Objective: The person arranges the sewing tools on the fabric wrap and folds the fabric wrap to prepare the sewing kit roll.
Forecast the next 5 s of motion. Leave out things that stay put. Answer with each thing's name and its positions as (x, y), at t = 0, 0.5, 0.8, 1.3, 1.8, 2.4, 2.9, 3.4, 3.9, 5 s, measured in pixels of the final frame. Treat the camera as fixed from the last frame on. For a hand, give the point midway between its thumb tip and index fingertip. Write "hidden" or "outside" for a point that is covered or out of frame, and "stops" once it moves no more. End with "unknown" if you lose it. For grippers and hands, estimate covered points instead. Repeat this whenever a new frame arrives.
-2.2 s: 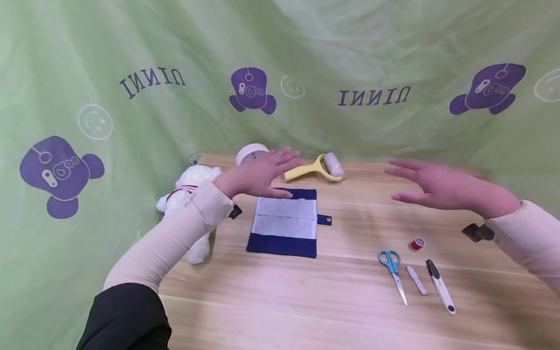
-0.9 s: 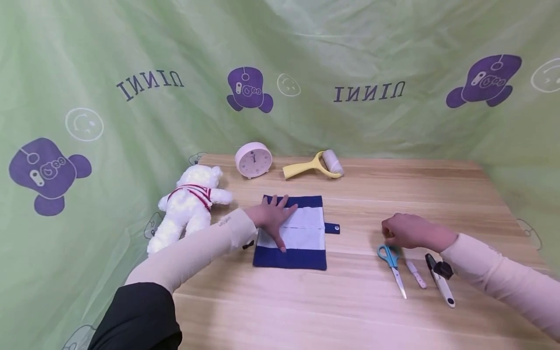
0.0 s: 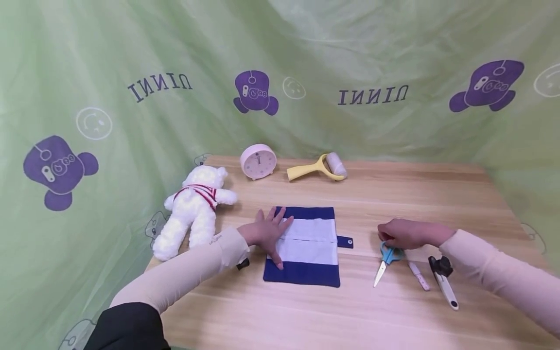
navy fabric wrap with pale lining: (303, 245) (315, 254) (315, 252) (315, 252) (316, 252) (316, 253) (316, 254) (316, 254) (316, 254) (317, 240)
blue-handled scissors: (386, 261) (385, 223) (364, 195) (309, 203) (291, 220) (290, 240) (290, 242) (288, 244) (288, 230) (288, 230)
right hand: (386, 246) (386, 208) (370, 182) (311, 192) (287, 210) (288, 229) (289, 232) (289, 234) (293, 221) (417, 235)

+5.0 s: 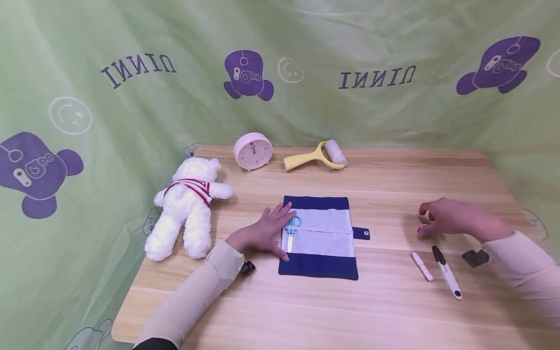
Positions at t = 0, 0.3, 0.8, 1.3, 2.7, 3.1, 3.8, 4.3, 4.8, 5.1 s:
red thread spool: (427, 218) (422, 218) (364, 178) (306, 216) (307, 221) (306, 221) (307, 220) (307, 221) (307, 230) (309, 227)
right hand: (421, 227) (419, 227) (367, 178) (307, 212) (310, 221) (307, 219) (308, 222) stops

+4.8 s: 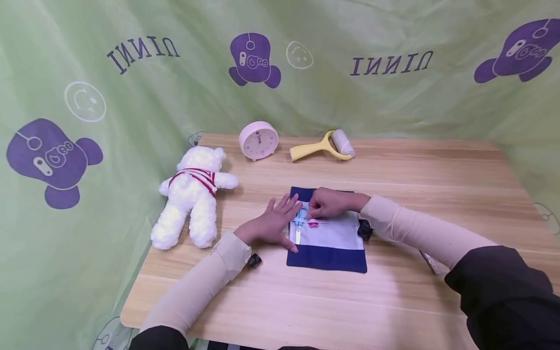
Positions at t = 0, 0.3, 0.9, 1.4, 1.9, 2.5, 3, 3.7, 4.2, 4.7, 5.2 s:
black and white thread snips: (459, 270) (459, 270) (459, 270) (460, 265) (461, 252) (353, 163) (327, 196) (326, 219) (326, 229) stops
right hand: (313, 218) (315, 218) (408, 187) (461, 254) (453, 236) (356, 152) (327, 185) (324, 204) (326, 215) (350, 202) (461, 237)

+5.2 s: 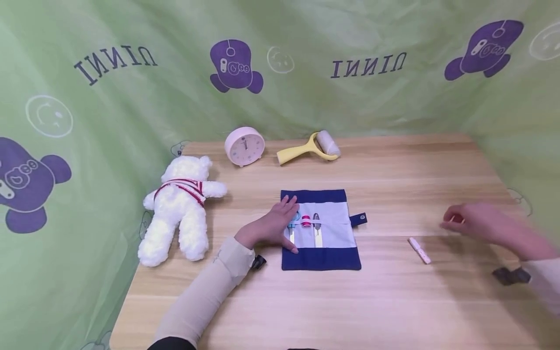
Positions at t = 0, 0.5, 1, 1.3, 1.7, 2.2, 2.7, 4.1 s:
small pink seam ripper: (419, 250) (420, 248) (372, 184) (341, 200) (342, 208) (345, 210) (343, 213) (345, 222)
right hand: (443, 227) (417, 247) (371, 185) (340, 196) (340, 204) (345, 206) (343, 209) (344, 217)

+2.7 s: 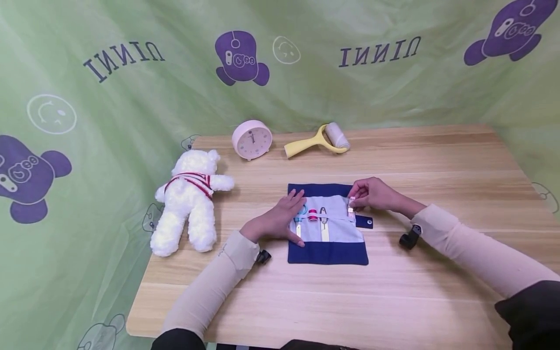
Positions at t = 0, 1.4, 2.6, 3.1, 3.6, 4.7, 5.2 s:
navy fabric wrap with pale lining: hidden hidden (335, 216) (340, 221) (346, 234) stops
blue-handled scissors: (299, 221) (299, 221) (312, 220) (319, 230) (333, 253) (338, 258) (338, 255)
red thread spool: (312, 215) (312, 215) (326, 212) (330, 219) (338, 236) stops
black and white thread snips: (324, 224) (324, 224) (340, 217) (345, 219) (351, 231) stops
small pink seam ripper: (351, 208) (352, 218) (360, 201) (359, 199) (353, 204) (345, 204) (342, 201)
right hand: (351, 204) (352, 212) (386, 245) (381, 236) (376, 232) (383, 279) (381, 267)

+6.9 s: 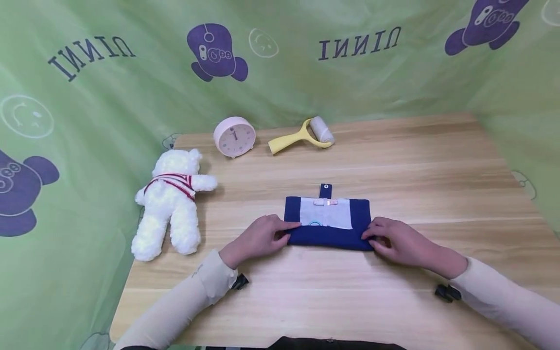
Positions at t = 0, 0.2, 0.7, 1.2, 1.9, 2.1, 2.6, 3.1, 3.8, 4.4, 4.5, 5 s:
navy fabric wrap with pale lining: (327, 224) (327, 224) (328, 224) (327, 216) (326, 211) (326, 208) (329, 210) stops
left hand: (296, 232) (297, 242) (299, 236) (297, 224) (293, 204) (294, 201) (296, 202) (306, 203) (305, 204) (314, 210) stops
right hand: (369, 243) (370, 251) (367, 245) (365, 227) (358, 204) (356, 202) (356, 202) (354, 202) (354, 207) (331, 193) (330, 193) (330, 202)

